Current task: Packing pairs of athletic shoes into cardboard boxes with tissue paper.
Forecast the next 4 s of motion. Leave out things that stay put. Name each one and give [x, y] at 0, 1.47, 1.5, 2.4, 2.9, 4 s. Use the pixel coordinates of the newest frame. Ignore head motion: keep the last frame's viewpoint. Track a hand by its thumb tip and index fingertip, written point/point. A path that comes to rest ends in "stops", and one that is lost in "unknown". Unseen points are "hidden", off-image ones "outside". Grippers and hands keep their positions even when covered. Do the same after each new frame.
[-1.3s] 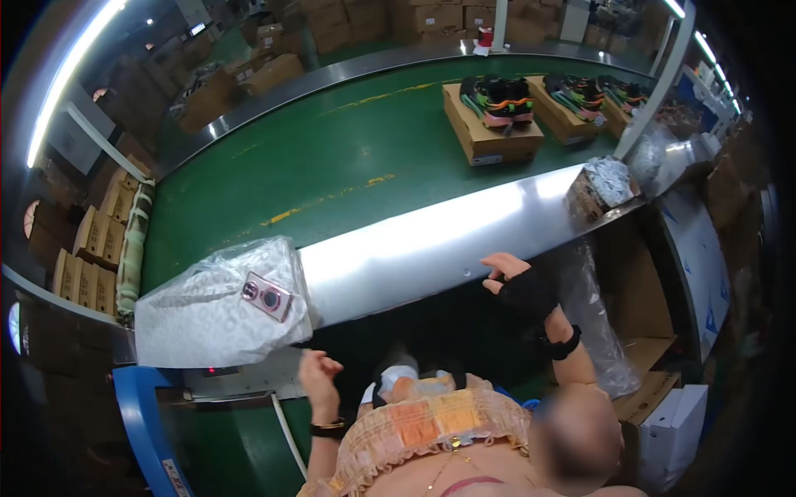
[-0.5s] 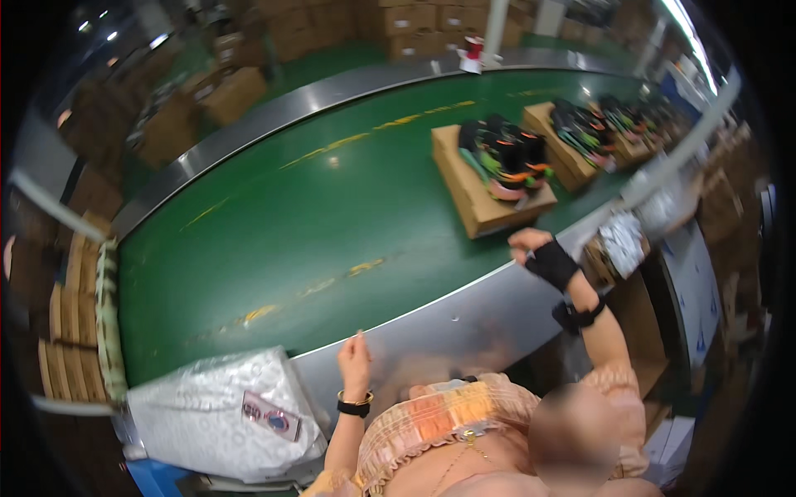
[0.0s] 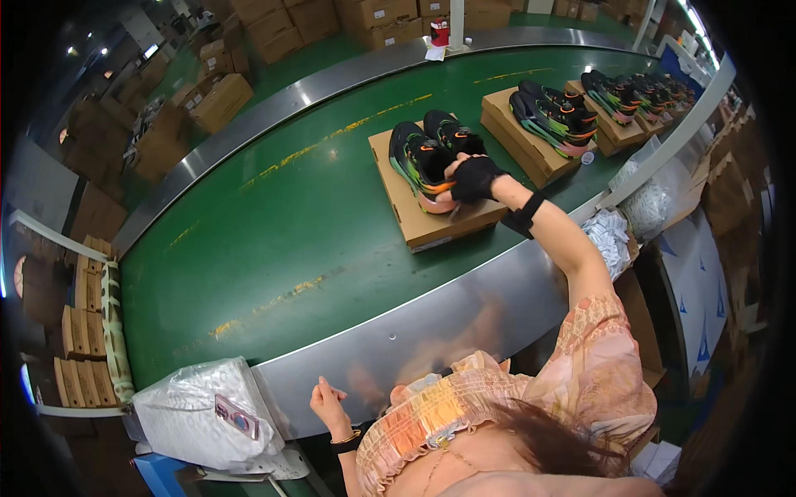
brown 361° kids shoebox: [435, 196] [429, 211] [424, 210] [428, 205] [390, 227] [241, 353]
black and green sneaker: [454, 139] [387, 330] stops
black and green sneaker: [420, 165] [406, 371] stops
left hand: [320, 380]/[331, 395] [373, 272]/[367, 255] [373, 271]/[367, 255] [390, 281]/[374, 260] [367, 315]/[346, 304] [251, 405]/[242, 426]
right hand: [446, 199]/[449, 173] [418, 277]/[415, 242] [415, 277]/[411, 244] [464, 225]/[463, 208] [575, 233]/[581, 228] [365, 294]/[336, 273]

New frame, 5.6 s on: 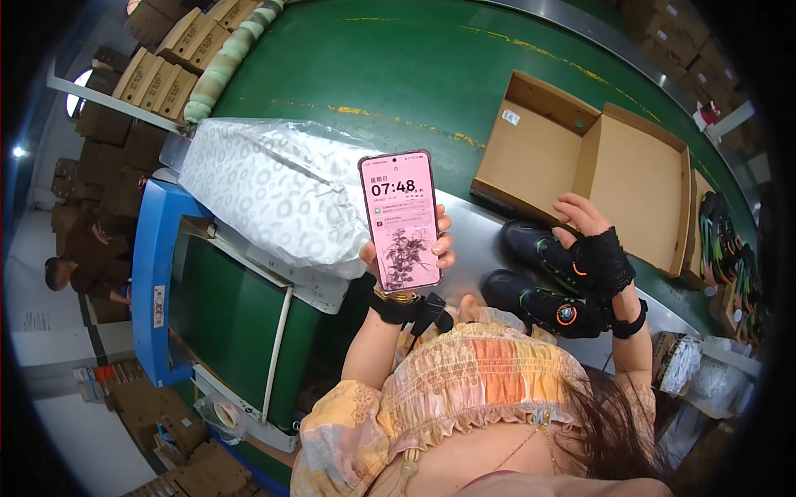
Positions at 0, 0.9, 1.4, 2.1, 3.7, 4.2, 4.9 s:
brown 361° kids shoebox: [582, 171] [573, 167] [573, 165] [577, 141] stops
black and green sneaker: [547, 253] [547, 253] [547, 253] [547, 253] [591, 117] [567, 155] hidden
pink smartphone: [402, 221] [435, 231] [439, 242] stops
patterned white tissue sheet: hidden hidden [288, 183] [566, 135] [593, 144] [548, 131] [581, 131]
left hand: [363, 249]/[439, 208] [443, 251]/[417, 227] [330, 206]/[324, 206] [547, 173]/[540, 145] [447, 161]/[444, 160] [423, 160]/[417, 166] [532, 167]/[527, 143]
right hand: [562, 233]/[562, 209] [534, 227]/[534, 205] [545, 215]/[537, 204] [671, 188]/[670, 194] [641, 179]/[639, 154] [610, 163]/[607, 162] [593, 168]/[603, 169]

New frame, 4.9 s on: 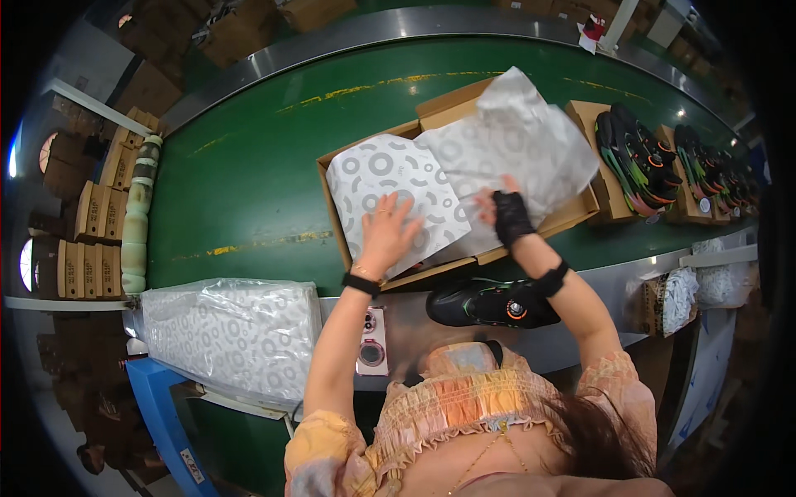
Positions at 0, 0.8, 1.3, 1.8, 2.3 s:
brown 361° kids shoebox: [454, 193] [454, 193] [447, 194] [438, 180] [374, 209]
black and green sneaker: [493, 304] [480, 321] [401, 257] [408, 201] hidden
left hand: [425, 232]/[411, 207] [456, 345]/[451, 297] [395, 283]/[392, 253] [404, 198]/[405, 209] [339, 249]/[339, 249]
right hand: [489, 191]/[503, 178] [509, 284]/[502, 286] [477, 265]/[469, 276] [479, 254]/[485, 247] [438, 254]/[413, 244]

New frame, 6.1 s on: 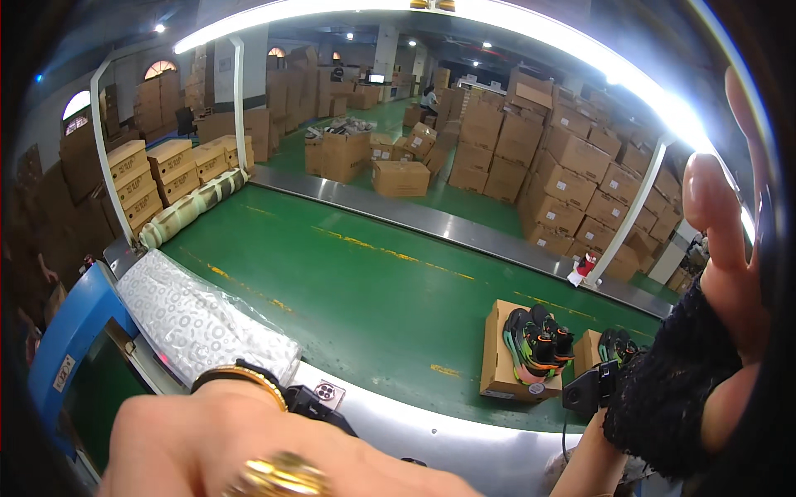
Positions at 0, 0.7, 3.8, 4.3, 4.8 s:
brown 361° kids shoebox: [516, 360] [516, 360] [516, 360] [516, 360] [495, 354]
left hand: outside [573, 448]/outside unknown
right hand: [663, 466]/[690, 431] outside [537, 388]/[541, 376] [533, 395]/[536, 383] [514, 376]/[514, 370]

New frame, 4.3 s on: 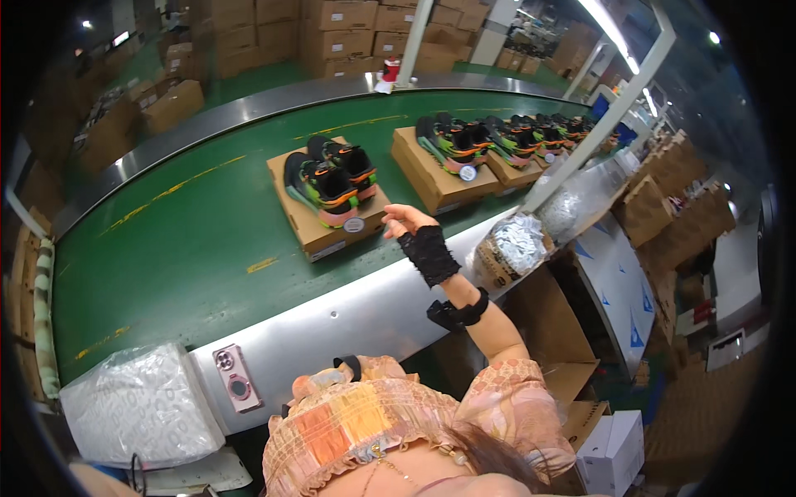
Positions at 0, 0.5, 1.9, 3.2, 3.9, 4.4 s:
brown 361° kids shoebox: [327, 211] [327, 205] [324, 191] [322, 215] stops
black and green sneaker: [345, 165] [345, 165] [345, 290] [319, 311] stops
small white desiccant packet: hidden hidden hidden hidden [288, 199] [317, 234]
right hand: [394, 224]/[389, 210] [361, 216]/[358, 209] [322, 241]/[317, 230] [520, 227]/[524, 225] [292, 196]/[290, 196] [316, 227]/[316, 222]

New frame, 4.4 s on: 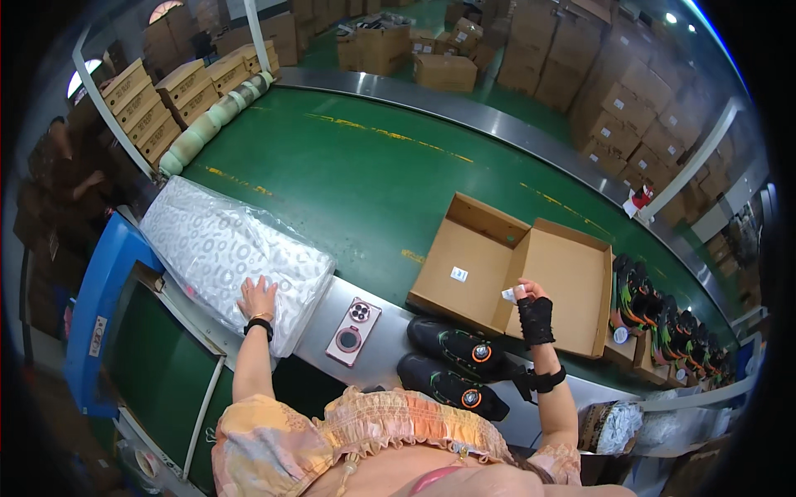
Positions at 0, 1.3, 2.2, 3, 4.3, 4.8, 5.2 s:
brown 361° kids shoebox: [512, 276] [512, 276] [512, 276] [512, 276] [512, 276] [512, 276] [472, 249]
black and green sneaker: [463, 349] [463, 349] [463, 349] [510, 241] hidden hidden hidden
black and green sneaker: [453, 388] [453, 388] [453, 388] [453, 388] [453, 388] [468, 293] [456, 229]
patterned white tissue sheet: [236, 258] [409, 237] [540, 272] [526, 249] [503, 241] stops
left hand: [275, 288]/[261, 279] [491, 246]/[483, 221] [406, 264]/[402, 268] [381, 237]/[375, 238] [465, 315]/[460, 288] [450, 326]/[449, 299] [451, 226]/[449, 235]
right hand: [516, 288]/[517, 284] [473, 297]/[476, 280] [541, 388]/[548, 383] [530, 262]/[520, 265] [521, 339]/[523, 338] [516, 317]/[504, 312] [492, 319]/[490, 316]

